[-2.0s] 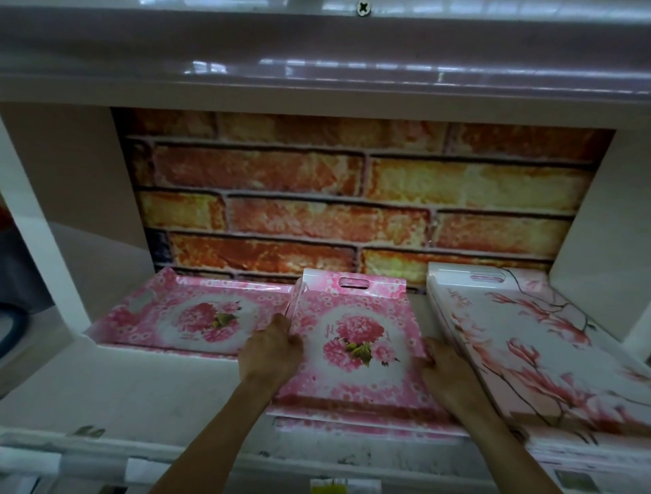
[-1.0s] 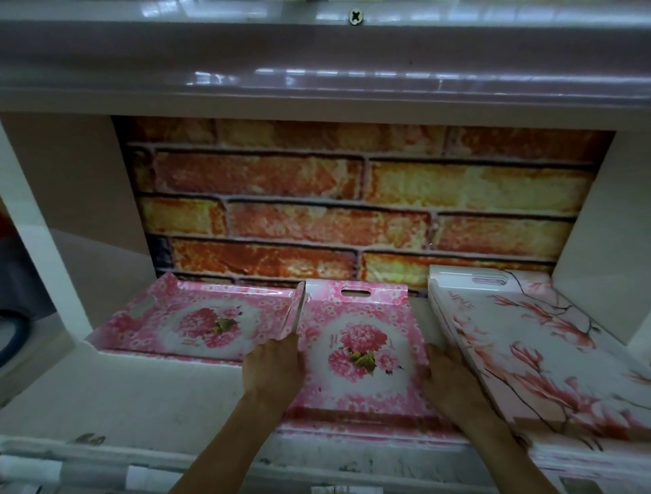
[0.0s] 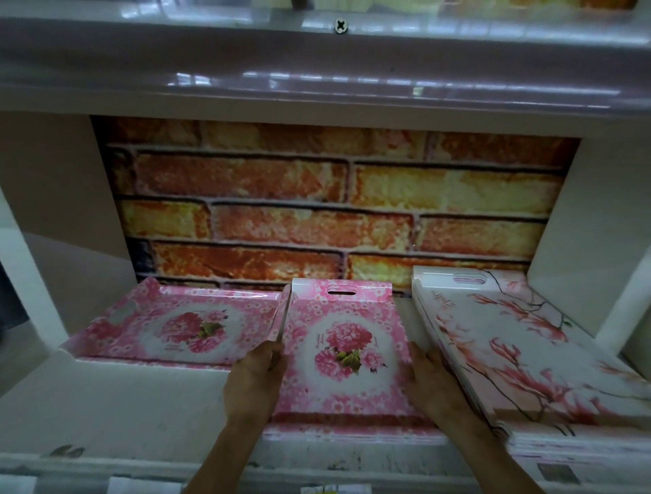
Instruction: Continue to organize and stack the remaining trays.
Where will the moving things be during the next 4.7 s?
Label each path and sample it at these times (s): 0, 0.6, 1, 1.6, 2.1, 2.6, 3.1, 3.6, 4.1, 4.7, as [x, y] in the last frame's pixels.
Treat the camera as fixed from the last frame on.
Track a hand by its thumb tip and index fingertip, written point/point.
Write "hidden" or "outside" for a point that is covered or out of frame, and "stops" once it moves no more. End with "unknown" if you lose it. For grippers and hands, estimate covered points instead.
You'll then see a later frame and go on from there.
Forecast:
pink floral tray: [345, 355] [343, 353] [347, 348] [329, 354] stops
pink floral tray: [188, 329] [188, 329] [188, 329] [188, 329] [188, 329] [182, 332] [163, 339] [181, 342] [251, 329] [321, 335]
left hand: [283, 352]/[285, 345] [280, 347]/[277, 335] [281, 345]/[278, 333] [246, 348]/[229, 338] [215, 357]/[202, 351] [210, 359]/[191, 348] [165, 376]/[155, 383] [149, 391]/[156, 379] [194, 368]/[204, 354] [259, 334]/[261, 353]
right hand: [406, 370]/[408, 342] [402, 361]/[408, 346] [400, 358]/[408, 342] [351, 340]/[347, 324] [282, 339]/[275, 327] [255, 360]/[255, 376] [218, 370]/[206, 365] [281, 324]/[275, 328] [310, 320]/[300, 312] [390, 330]/[382, 337]

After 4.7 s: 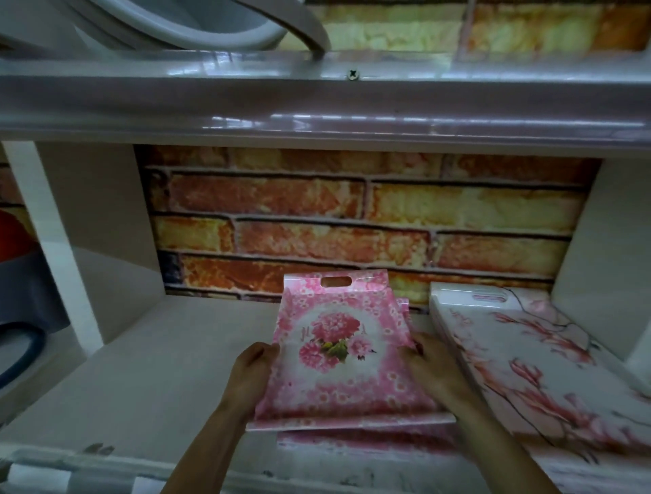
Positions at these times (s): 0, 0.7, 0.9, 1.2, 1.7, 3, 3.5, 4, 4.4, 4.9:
pink floral tray: [337, 348] [359, 363] [358, 363] [357, 366] [356, 365] [378, 358] [384, 354] [394, 352] [404, 356] [406, 359]
stack of pink floral trays: [366, 449] [366, 449] [366, 449] [366, 449] [364, 453] [389, 436] [394, 433] [410, 430] [363, 426] [357, 426]
left hand: [277, 345]/[279, 364] [306, 362]/[305, 368] [305, 362]/[302, 365] [304, 365]/[300, 365] [308, 376]/[313, 366] [322, 368]/[327, 369] [333, 364]/[339, 361] [403, 382]/[384, 365] [457, 449]/[452, 410] [458, 446]/[442, 417]
right hand: [405, 346]/[396, 353] [428, 376]/[438, 386] [424, 377]/[435, 387] [417, 375]/[420, 375] [425, 384]/[426, 361] [452, 386]/[446, 388] [475, 383]/[485, 394] [475, 379]/[476, 378] [477, 385]/[464, 369] [488, 397]/[498, 413]

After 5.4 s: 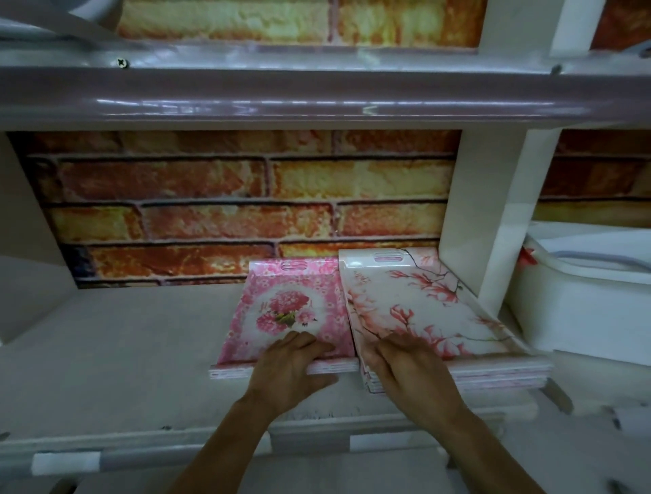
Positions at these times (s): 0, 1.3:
stack of pink floral trays: [242, 374] [283, 373]
left hand: [337, 377]/[332, 348] [395, 385]/[384, 349]
right hand: [371, 348]/[371, 356] [401, 393]/[412, 361]

